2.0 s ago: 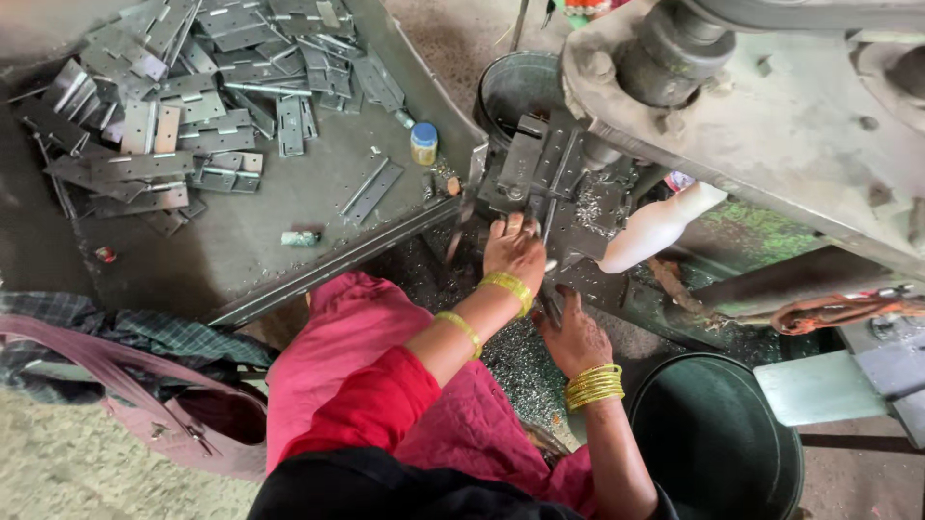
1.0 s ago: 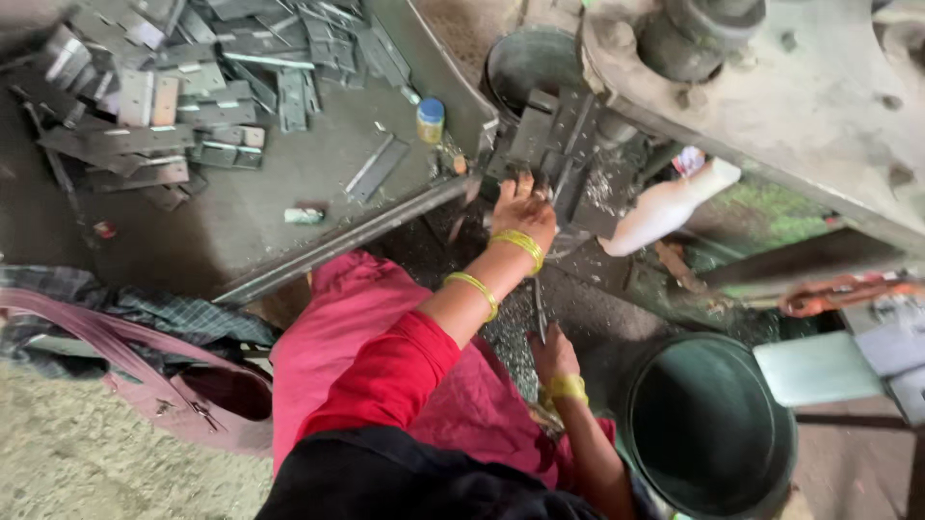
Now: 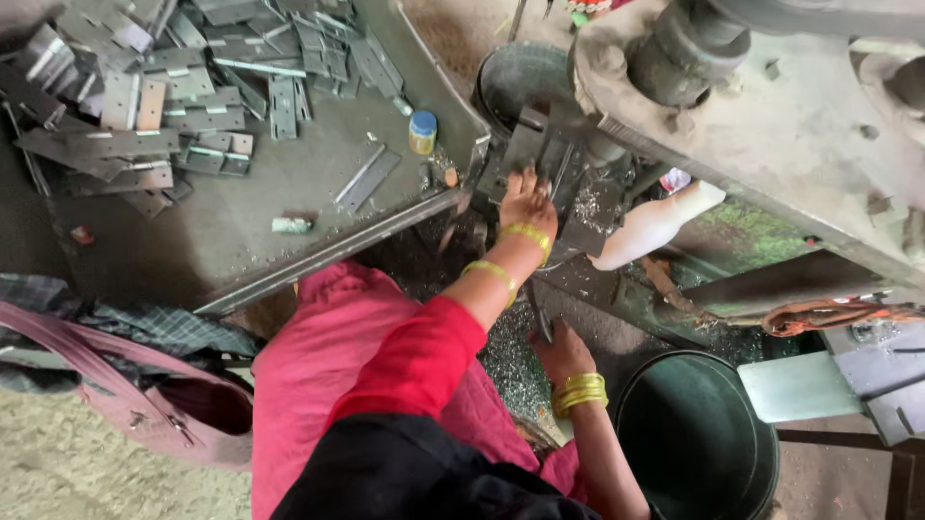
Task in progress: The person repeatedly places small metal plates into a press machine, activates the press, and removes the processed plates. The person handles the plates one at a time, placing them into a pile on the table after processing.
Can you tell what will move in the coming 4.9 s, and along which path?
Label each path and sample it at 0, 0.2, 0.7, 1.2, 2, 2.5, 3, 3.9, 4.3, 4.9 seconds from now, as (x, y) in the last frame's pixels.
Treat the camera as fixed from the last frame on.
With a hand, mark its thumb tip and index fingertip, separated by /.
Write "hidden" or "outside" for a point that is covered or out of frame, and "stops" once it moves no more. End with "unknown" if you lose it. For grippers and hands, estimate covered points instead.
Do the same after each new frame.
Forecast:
steel hinge plate: (549, 173) (552, 167) (567, 143) (548, 227) (551, 172) (538, 174) (542, 173) (549, 147) hidden hidden
metal press lever handle: (541, 318) (532, 335) (542, 331) (543, 319) (542, 329) (531, 323) (531, 327) (542, 323) (542, 328) (556, 336)
left hand: (544, 206)/(539, 183) (544, 205)/(544, 184) (563, 185)/(564, 157) (540, 233)/(548, 221) (545, 211)/(542, 191) (533, 224)/(533, 205) (536, 211)/(536, 192) (546, 183)/(541, 154) (503, 205)/(507, 179) (360, 181)/(346, 173)
right hand: (527, 342)/(543, 342) (523, 346)/(538, 347) (530, 351)/(543, 342) (562, 314)/(569, 299) (532, 339)/(550, 337) (525, 332)/(540, 338) (520, 343)/(537, 350) (528, 347)/(543, 347) (554, 349)/(563, 341) (586, 316)/(594, 309)

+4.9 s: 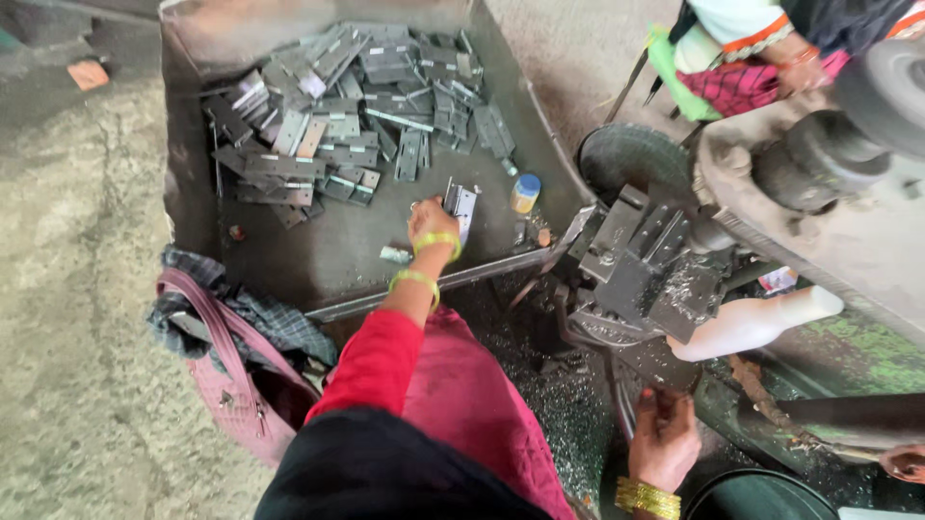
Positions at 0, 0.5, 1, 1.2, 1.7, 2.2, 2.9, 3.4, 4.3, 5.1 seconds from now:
steel hinge plate: (460, 211) (578, 259) (639, 288) (648, 273) (653, 259) (655, 242) (644, 262) (673, 290) (642, 275) (647, 259)
metal press lever handle: (624, 407) (624, 407) (614, 396) (597, 406) (592, 408) (590, 408) (628, 400) (628, 400) (592, 409) (596, 395)
left hand: (454, 218)/(443, 209) (545, 247)/(544, 228) (605, 319)/(602, 301) (615, 299)/(614, 283) (620, 291)/(613, 280) (623, 279)/(628, 261) (625, 293)/(621, 266) (646, 303)/(657, 282) (608, 297)/(608, 276) (617, 289)/(615, 273)
right hand: (648, 393)/(657, 389) (617, 379)/(632, 374) (584, 402)/(613, 389) (577, 414)/(593, 418) (578, 412)/(590, 419) (573, 415)/(588, 426) (636, 391)/(664, 386) (652, 382)/(668, 374) (578, 405)/(596, 404) (578, 414)/(594, 421)

